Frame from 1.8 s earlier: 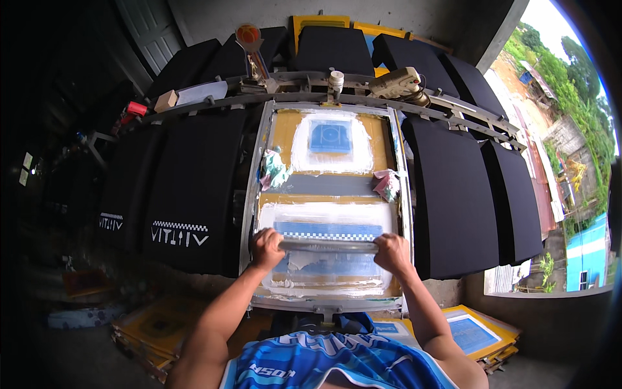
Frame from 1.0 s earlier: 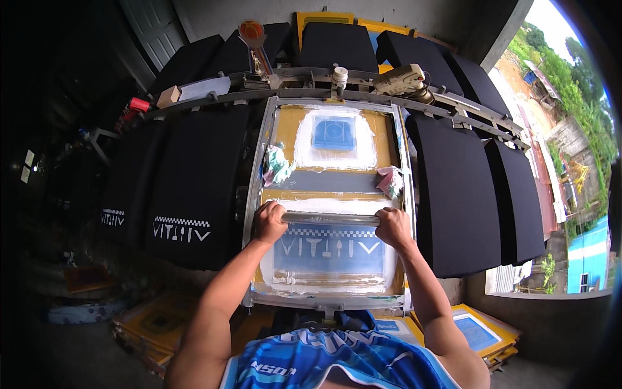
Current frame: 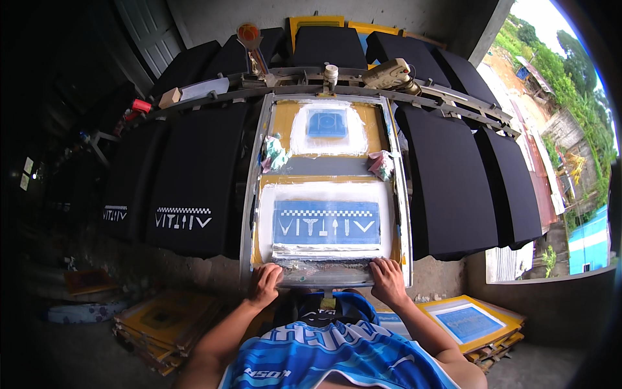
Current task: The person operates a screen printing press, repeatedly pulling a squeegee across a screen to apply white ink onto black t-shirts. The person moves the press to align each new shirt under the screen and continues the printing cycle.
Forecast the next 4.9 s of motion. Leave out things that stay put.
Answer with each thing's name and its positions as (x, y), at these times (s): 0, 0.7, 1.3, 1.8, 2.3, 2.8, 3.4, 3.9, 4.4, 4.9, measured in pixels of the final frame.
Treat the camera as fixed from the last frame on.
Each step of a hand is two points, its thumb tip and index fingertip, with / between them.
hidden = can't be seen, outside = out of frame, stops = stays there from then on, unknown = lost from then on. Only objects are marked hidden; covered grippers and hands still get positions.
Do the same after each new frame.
metal-framed printing screen: (327, 178) (330, 176) (332, 171) (333, 163) (330, 163) (332, 161) (326, 165) (337, 168) (342, 166) (342, 165)
ink-stained metal squeegee: (326, 272) (332, 275) (336, 271) (335, 250) (329, 256) (337, 251) (318, 257) (338, 256) (348, 250) (348, 246)
left hand: (275, 276)/(280, 268) (241, 249)/(245, 258) (242, 243)/(243, 256) (249, 221)/(252, 232) (241, 226)/(241, 239) (243, 224)/(247, 235) (227, 225)/(233, 232) (249, 226)/(252, 238) (266, 221)/(263, 237) (268, 212)/(266, 228)
right hand: (373, 278)/(373, 263) (416, 249)/(415, 242) (421, 239)/(419, 236) (415, 219)/(414, 215) (414, 225)/(413, 220) (422, 219)/(421, 214) (408, 226)/(407, 222) (423, 229)/(420, 225) (428, 224)/(426, 221) (428, 215)/(426, 212)

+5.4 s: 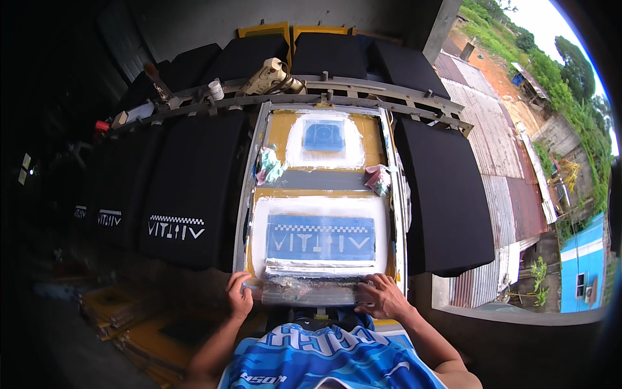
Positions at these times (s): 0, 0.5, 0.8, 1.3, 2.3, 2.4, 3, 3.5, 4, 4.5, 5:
metal-framed printing screen: (323, 192) (323, 192) (323, 192) (323, 192) (323, 192) (323, 192) (323, 192) (323, 192) (323, 192) (333, 195) (313, 224)
ink-stained metal squeegee: (316, 291) (314, 271) (312, 212) (310, 244) (312, 240) (313, 247) (318, 215) (318, 269) (324, 291) (335, 294) (296, 364)
left hand: (247, 284)/(247, 274) (266, 265)/(269, 261) (261, 209)/(263, 209) (261, 236)/(262, 236) (265, 230)/(266, 230) (264, 242)/(266, 241) (272, 210)/(273, 209) (268, 267)/(272, 263) (271, 294)/(279, 287) (256, 266)/(258, 271) (203, 329)/(210, 338)
right hand: (365, 300)/(363, 280) (363, 269)/(358, 260) (363, 217)/(361, 215) (362, 242)/(358, 239) (362, 240)/(360, 238) (363, 251)/(361, 249) (367, 215)/(364, 213) (368, 269)/(364, 262) (371, 297)/(367, 282) (415, 272)/(414, 270) (400, 352)/(395, 349)

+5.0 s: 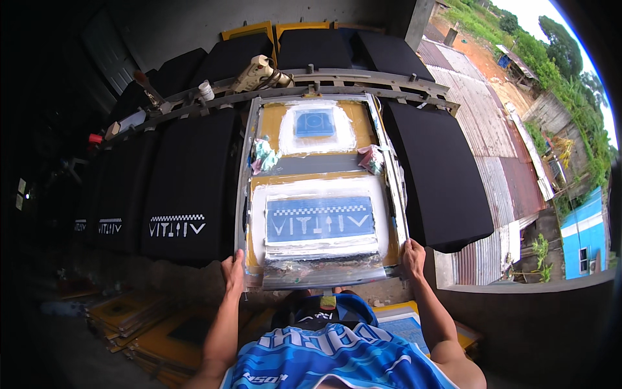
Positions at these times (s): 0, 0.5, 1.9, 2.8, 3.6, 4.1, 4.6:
metal-framed printing screen: (317, 176) (343, 130) (276, 131) (357, 140) (368, 145) stops
ink-stained metal squeegee: (324, 272) (364, 178) (265, 190) (360, 206) (370, 210) stops
left hand: (238, 250)/(244, 262) (301, 152)/(302, 163) (207, 176)/(208, 181) (295, 182)/(292, 194) (307, 182)/(307, 192) stops
right hand: (408, 239)/(404, 243) (421, 156)/(418, 158) (329, 158)/(328, 167) (424, 188)/(422, 196) (430, 196)/(428, 203) (429, 191)/(427, 198) (428, 190)/(427, 197)

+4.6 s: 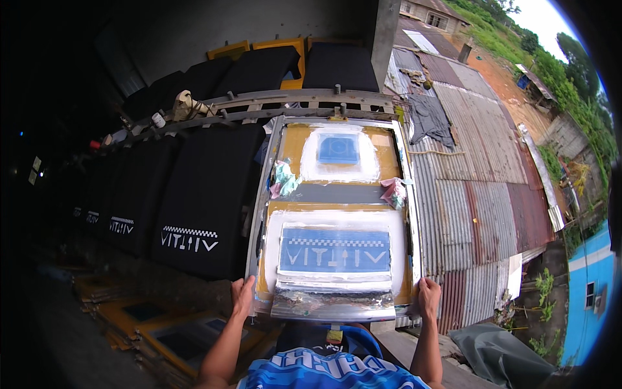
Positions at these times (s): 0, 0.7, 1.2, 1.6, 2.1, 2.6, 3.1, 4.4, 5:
ink-stained metal squeegee: (333, 305) (332, 309) (334, 309) (333, 311) (336, 261) (335, 288) (334, 274) (336, 299) (322, 256)
left hand: (252, 277)/(250, 289) (252, 277)/(251, 290) (255, 279)/(250, 292) (282, 322)/(287, 304) (286, 258)/(289, 258) (283, 283)/(286, 282) (282, 269)/(284, 268) (281, 292)/(284, 291) (270, 257)/(272, 257)
right hand: (423, 279)/(420, 285) (420, 283)/(422, 290) (422, 287)/(424, 294) (385, 324)/(379, 306) (389, 261)/(386, 259) (388, 288)/(385, 286) (387, 274)/(384, 272) (390, 298)/(387, 295) (375, 252)/(372, 250)

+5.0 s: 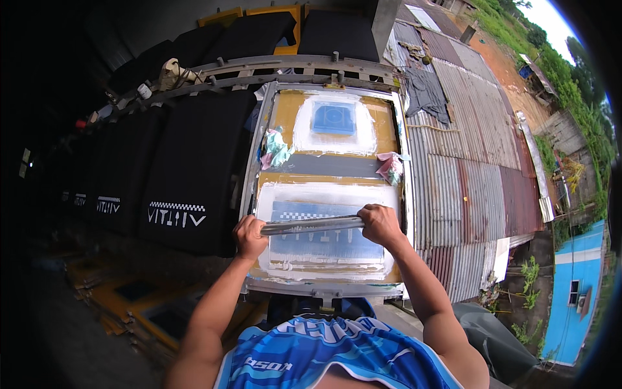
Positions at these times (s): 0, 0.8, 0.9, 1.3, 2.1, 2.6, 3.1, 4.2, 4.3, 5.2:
metal-framed printing screen: (331, 178) (331, 178) (331, 178) (331, 178) (331, 178) (331, 178) (332, 175) (216, 155) (178, 139) (71, 204)
ink-stained metal squeegee: (313, 226) (337, 239) (331, 263) (332, 197) (328, 261) (330, 277) (329, 278) (247, 265) (209, 241) (104, 274)
left hand: (260, 226)/(262, 227) (282, 228)/(283, 228) (276, 252)/(279, 251) (277, 193)/(280, 193) (273, 254)/(277, 254) (240, 269)/(229, 253) (240, 242)/(243, 253) (170, 250)/(176, 254) (149, 231)/(155, 235) (87, 257)/(91, 255)
right hand: (367, 223)/(364, 221) (390, 250)/(385, 243) (385, 272)/(380, 266) (384, 203)/(379, 199) (384, 263)/(380, 260) (391, 285)/(390, 267) (413, 251)/(407, 264) (329, 223)/(326, 233) (287, 203)/(286, 213) (117, 255)/(122, 263)

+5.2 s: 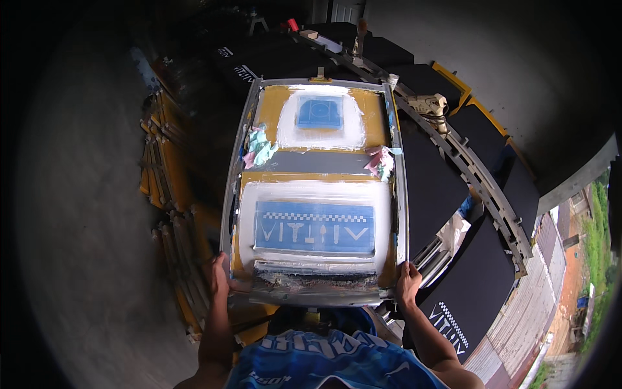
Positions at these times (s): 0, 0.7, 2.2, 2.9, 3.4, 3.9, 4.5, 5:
metal-framed printing screen: (317, 177) (311, 198) (309, 152) (297, 140) (322, 125) (325, 121) (303, 121) (316, 109)
ink-stained metal squeegee: (314, 286) (322, 305) (331, 269) (319, 252) (327, 230) (325, 221) (312, 221) (312, 207)
left hand: (221, 254)/(223, 252) (221, 293)/(225, 296) (222, 264)/(227, 267) (216, 245)/(220, 248) (228, 210)/(233, 217) (230, 201)/(235, 206) (220, 208)/(223, 215) (225, 183)/(229, 189)
right hand: (406, 261)/(399, 271) (408, 263)/(403, 269) (415, 222)/(413, 232) (401, 210)/(396, 215) (413, 203)/(408, 206) (410, 198)/(405, 204) (392, 193)/(388, 197) (397, 190)/(392, 193)

